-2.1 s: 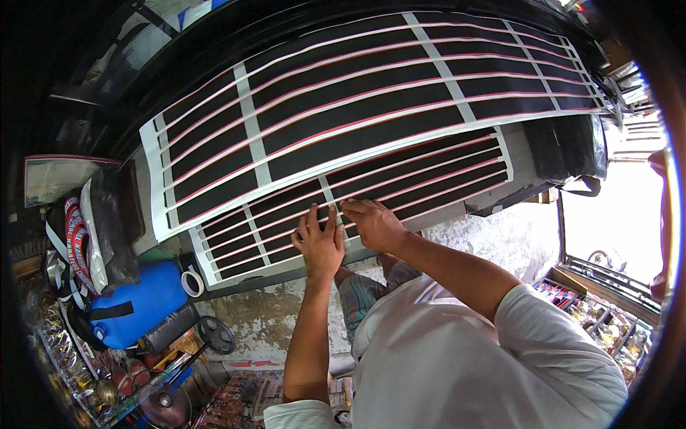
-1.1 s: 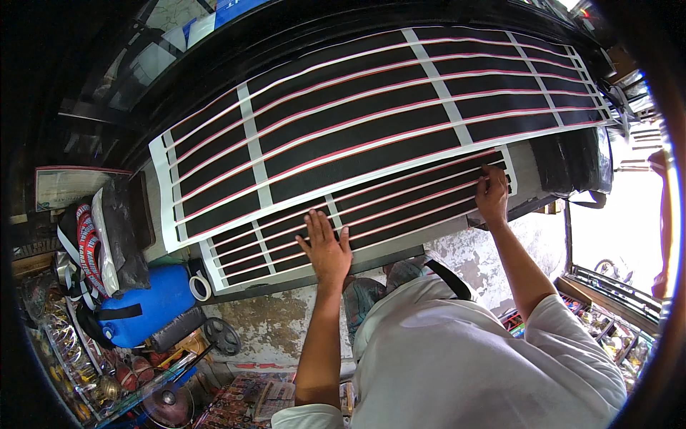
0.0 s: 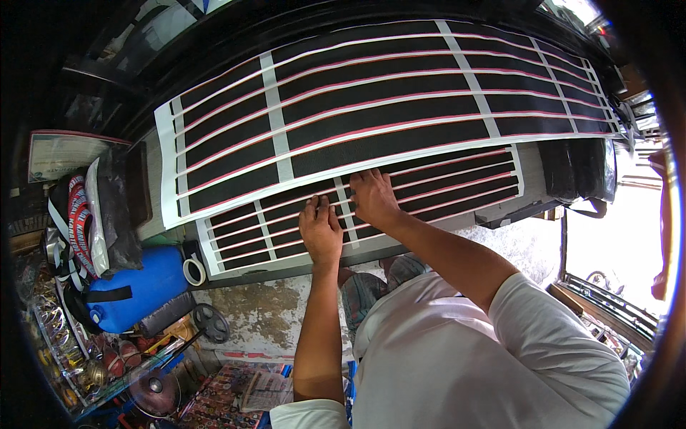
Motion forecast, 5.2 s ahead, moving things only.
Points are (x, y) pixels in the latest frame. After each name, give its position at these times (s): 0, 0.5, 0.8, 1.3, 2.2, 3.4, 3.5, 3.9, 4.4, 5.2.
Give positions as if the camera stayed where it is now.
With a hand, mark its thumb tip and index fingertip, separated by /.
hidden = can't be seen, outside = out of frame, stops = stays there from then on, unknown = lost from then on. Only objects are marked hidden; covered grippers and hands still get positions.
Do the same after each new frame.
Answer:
right hand: (357, 198)/(354, 179) (358, 196)/(354, 174) (357, 196)/(356, 179) (357, 194)/(357, 183) (361, 196)/(357, 185) (358, 193)/(352, 179) (358, 199)/(351, 186) (369, 215)/(356, 192) (376, 217)/(360, 195) (364, 214)/(352, 185)

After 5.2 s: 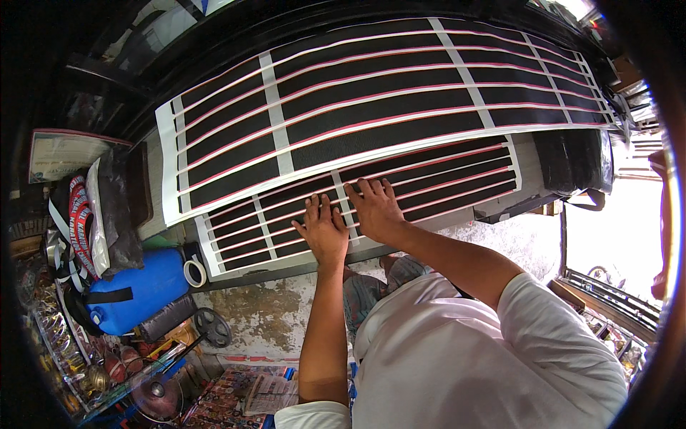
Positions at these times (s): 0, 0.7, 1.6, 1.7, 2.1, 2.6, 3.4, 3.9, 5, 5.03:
left hand: (334, 210)/(323, 197) (340, 200)/(339, 188) (346, 198)/(338, 189) (346, 197)/(337, 189) (331, 200)/(326, 189) (281, 218)/(266, 204) (344, 194)/(333, 178) (339, 184)/(336, 175) (336, 190)/(323, 175) (335, 190)/(323, 174)
right hand: (363, 212)/(350, 183) (367, 215)/(351, 188) (368, 216)/(351, 187) (369, 215)/(352, 186) (374, 213)/(357, 189) (497, 172)/(500, 159) (405, 193)/(397, 180) (369, 194)/(358, 178) (334, 168)/(330, 151) (333, 168)/(329, 151)

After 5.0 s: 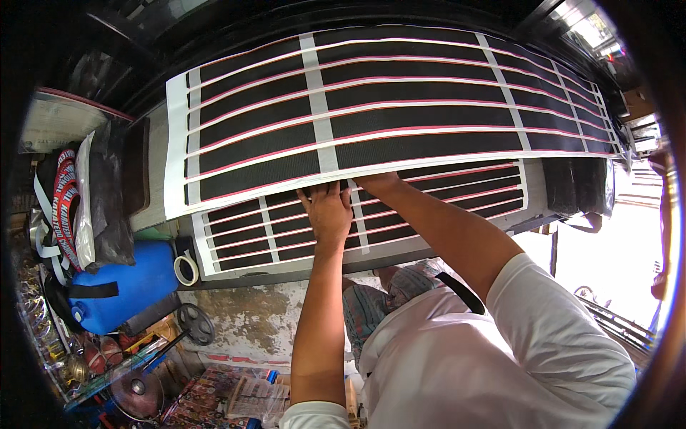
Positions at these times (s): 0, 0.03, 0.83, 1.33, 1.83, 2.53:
right hand: (346, 166)/(343, 148) (344, 166)/(342, 148) (352, 166)/(348, 155) (360, 168)/(356, 157) (368, 159)/(363, 149) (367, 171)/(363, 161)

